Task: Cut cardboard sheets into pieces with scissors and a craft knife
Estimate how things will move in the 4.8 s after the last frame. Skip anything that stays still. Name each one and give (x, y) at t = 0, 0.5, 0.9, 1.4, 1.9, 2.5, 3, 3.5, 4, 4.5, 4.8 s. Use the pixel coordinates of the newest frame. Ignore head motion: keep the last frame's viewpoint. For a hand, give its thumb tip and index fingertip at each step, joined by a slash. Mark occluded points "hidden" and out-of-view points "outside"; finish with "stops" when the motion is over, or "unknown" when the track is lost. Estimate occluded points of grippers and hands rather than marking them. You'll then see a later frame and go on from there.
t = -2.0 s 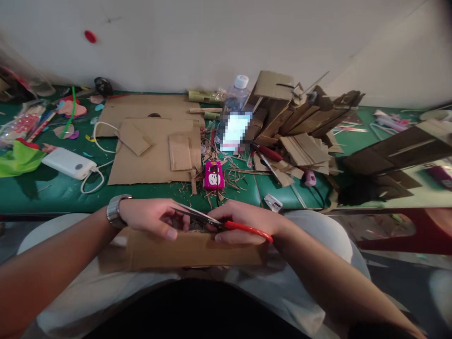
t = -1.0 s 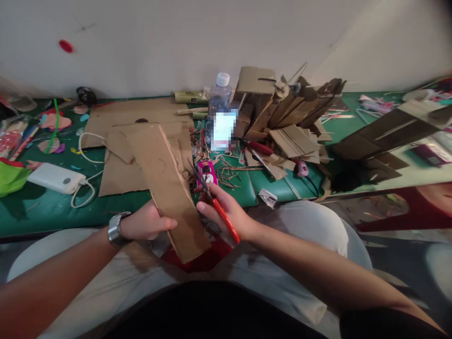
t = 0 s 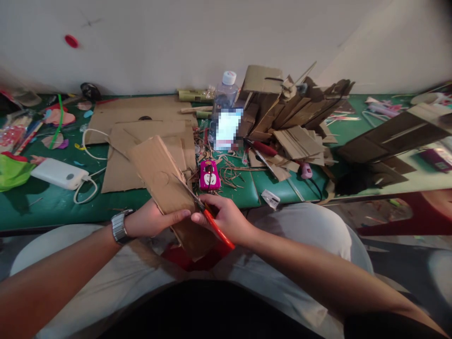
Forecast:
red and yellow scissors: (205, 210) (206, 209) (206, 208) (207, 206) (206, 205) (207, 205) (238, 182) (242, 176) (243, 180) (242, 175) (253, 166)
folded cardboard strip: (173, 193) (175, 195) (177, 198) (179, 200) (181, 203) (186, 207) (175, 200) (122, 163) (113, 166) (134, 172) (142, 180)
left hand: (191, 213)/(194, 198) (193, 216)/(197, 205) (197, 218)/(200, 207) (201, 218)/(200, 210) (202, 223)/(204, 217) (203, 230)/(209, 219) (195, 214)/(200, 202) (132, 160)/(153, 169) (114, 150)/(141, 164) (139, 178)/(159, 167) (152, 178)/(157, 165)
right hand: (186, 221)/(189, 207) (188, 217)/(192, 210) (188, 216)/(193, 212) (188, 212)/(199, 214) (188, 212)/(206, 215) (188, 208)/(208, 214) (218, 180)/(228, 171) (231, 175)/(244, 170) (239, 182)/(239, 173) (246, 180)/(242, 166) (248, 171)/(250, 158)

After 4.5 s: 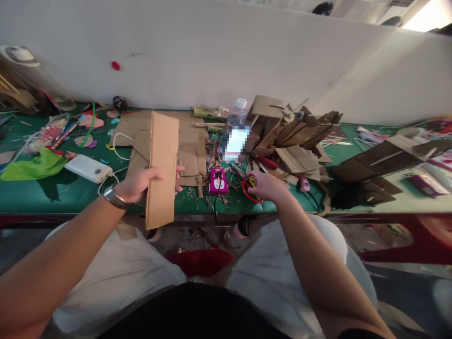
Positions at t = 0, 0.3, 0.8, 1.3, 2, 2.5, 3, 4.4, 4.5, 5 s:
red and yellow scissors: (247, 184) (258, 176) (242, 190) (296, 173) (220, 207) stops
folded cardboard strip: (162, 169) (167, 177) (187, 197) (221, 168) (196, 145) (208, 168) (210, 168) stops
left hand: (167, 174)/(181, 168) (177, 175)/(178, 167) (189, 207)/(193, 194) (180, 173)/(176, 175) (158, 144)/(160, 151) (173, 157)/(173, 167) (176, 159)/(178, 164) (180, 160)/(181, 168) stops
right hand: (251, 188)/(247, 176) (254, 180)/(255, 169) (226, 186)/(232, 182) (266, 168)/(282, 167) (215, 212)/(211, 201) (216, 209)/(210, 200) (217, 206)/(209, 201) unknown

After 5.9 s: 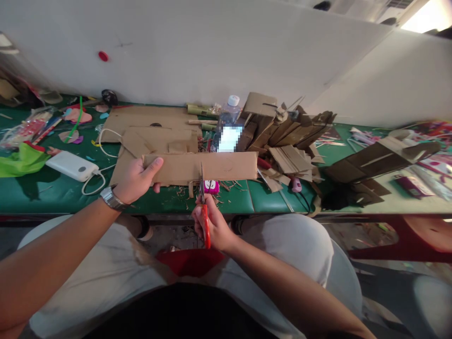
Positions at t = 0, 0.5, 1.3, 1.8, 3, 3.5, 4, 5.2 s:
red and yellow scissors: (204, 204) (204, 205) (207, 206) (206, 208) (205, 205) (209, 205) (203, 195) (177, 185)
folded cardboard strip: (198, 168) (197, 167) (200, 172) (201, 173) (199, 172) (199, 175) (193, 166) (165, 158)
left hand: (165, 159)/(163, 172) (164, 159)/(164, 166) (169, 164)/(164, 180) (168, 165)/(164, 181) (167, 164)/(164, 179) (168, 170)/(162, 185) (160, 161)/(159, 173) (135, 155)/(133, 166)
right hand: (196, 206)/(197, 206) (192, 205)/(197, 206) (193, 208)/(195, 207) (189, 210)/(199, 211) (188, 209)/(198, 209) (198, 197)/(198, 207) (189, 188)/(193, 197) (149, 184)/(166, 188)

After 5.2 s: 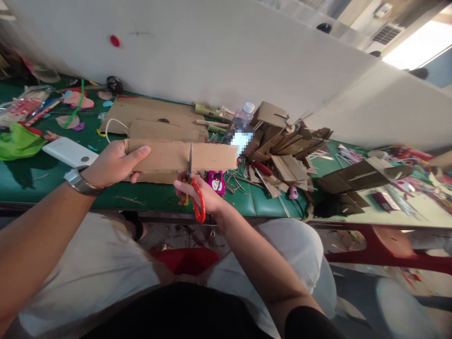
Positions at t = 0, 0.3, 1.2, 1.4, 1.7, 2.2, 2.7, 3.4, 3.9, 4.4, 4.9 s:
red and yellow scissors: (194, 186) (193, 185) (221, 183) (223, 186) (221, 186) (221, 183) (222, 179) (226, 178) (263, 186) (266, 185) (266, 182)
folded cardboard strip: (182, 157) (181, 157) (205, 163) (208, 166) (209, 167) (208, 167) (187, 166) (184, 172) (164, 144) (165, 137) (157, 153)
left hand: (153, 151)/(149, 163) (152, 154)/(147, 163) (176, 161)/(176, 171) (183, 163)/(175, 179) (187, 165)/(175, 180) (187, 164)/(173, 180) (185, 157)/(172, 178) (178, 162)/(168, 179) (174, 162)/(169, 153) (175, 140)/(178, 141) (170, 155)/(168, 146)
right hand: (168, 183)/(180, 187) (173, 181)/(178, 184) (203, 184)/(209, 194) (203, 187)/(206, 194) (203, 185)/(206, 197) (201, 185)/(207, 195) (203, 179)/(208, 190) (207, 178)/(211, 190) (252, 190)/(256, 181) (264, 180)/(264, 177) (236, 178)/(229, 172)

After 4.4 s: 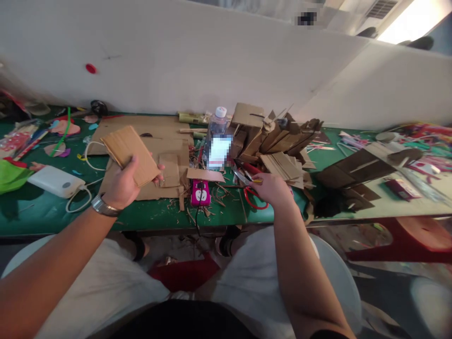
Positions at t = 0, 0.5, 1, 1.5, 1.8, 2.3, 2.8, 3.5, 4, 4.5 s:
folded cardboard strip: (131, 155) (128, 171) (150, 182) (152, 185) (153, 184) (156, 188) (161, 179) (160, 194) (161, 192) (165, 194)
rectangular cardboard piece: (206, 175) (201, 172) (186, 164) (175, 174) (174, 175) (184, 180) (188, 178) (177, 188) (189, 184) (186, 184)
left hand: (141, 157)/(149, 156) (141, 172)/(142, 161) (159, 187)/(165, 177) (163, 190)/(169, 184) (164, 190)/(170, 189) (167, 192)/(174, 186) (164, 186)/(160, 183) (176, 200)/(180, 194) (170, 195)/(176, 188) (174, 199)/(179, 193)
right hand: (252, 183)/(252, 180) (221, 184)/(213, 179) (205, 183)/(204, 181) (193, 195)/(193, 195) (192, 197)/(192, 198) (188, 198)/(193, 199) (193, 193)/(200, 182) (186, 205)/(189, 181) (202, 200)/(194, 181) (194, 200)/(190, 186)

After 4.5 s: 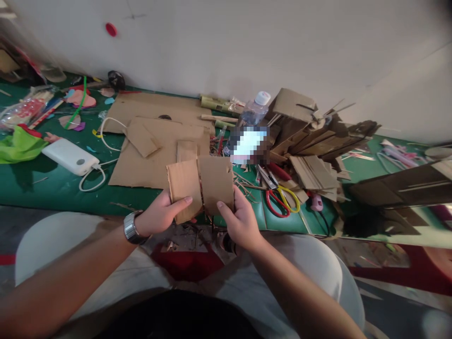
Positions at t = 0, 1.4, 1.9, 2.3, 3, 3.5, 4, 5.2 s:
folded cardboard strip: (184, 188) (182, 190) (181, 191) (179, 197) (143, 161) (121, 139) (115, 135) (89, 134)
rectangular cardboard piece: (217, 185) (212, 185) (206, 187) (200, 195) (156, 159) (129, 136) (123, 131) (106, 128)
large cardboard sheet: (161, 153) (161, 153) (161, 153) (161, 153) (161, 153) (162, 154) (168, 131) (148, 169)
left hand: (196, 197)/(199, 189) (189, 194)/(197, 190) (197, 205)/(205, 193) (209, 227)/(206, 198) unknown
right hand: (218, 200)/(214, 184) (210, 201)/(206, 189) (207, 209)/(202, 187) (200, 219)/(196, 192) (180, 193)/(176, 192) (196, 148)/(200, 139) (199, 112)/(200, 106) (185, 147)/(195, 129)

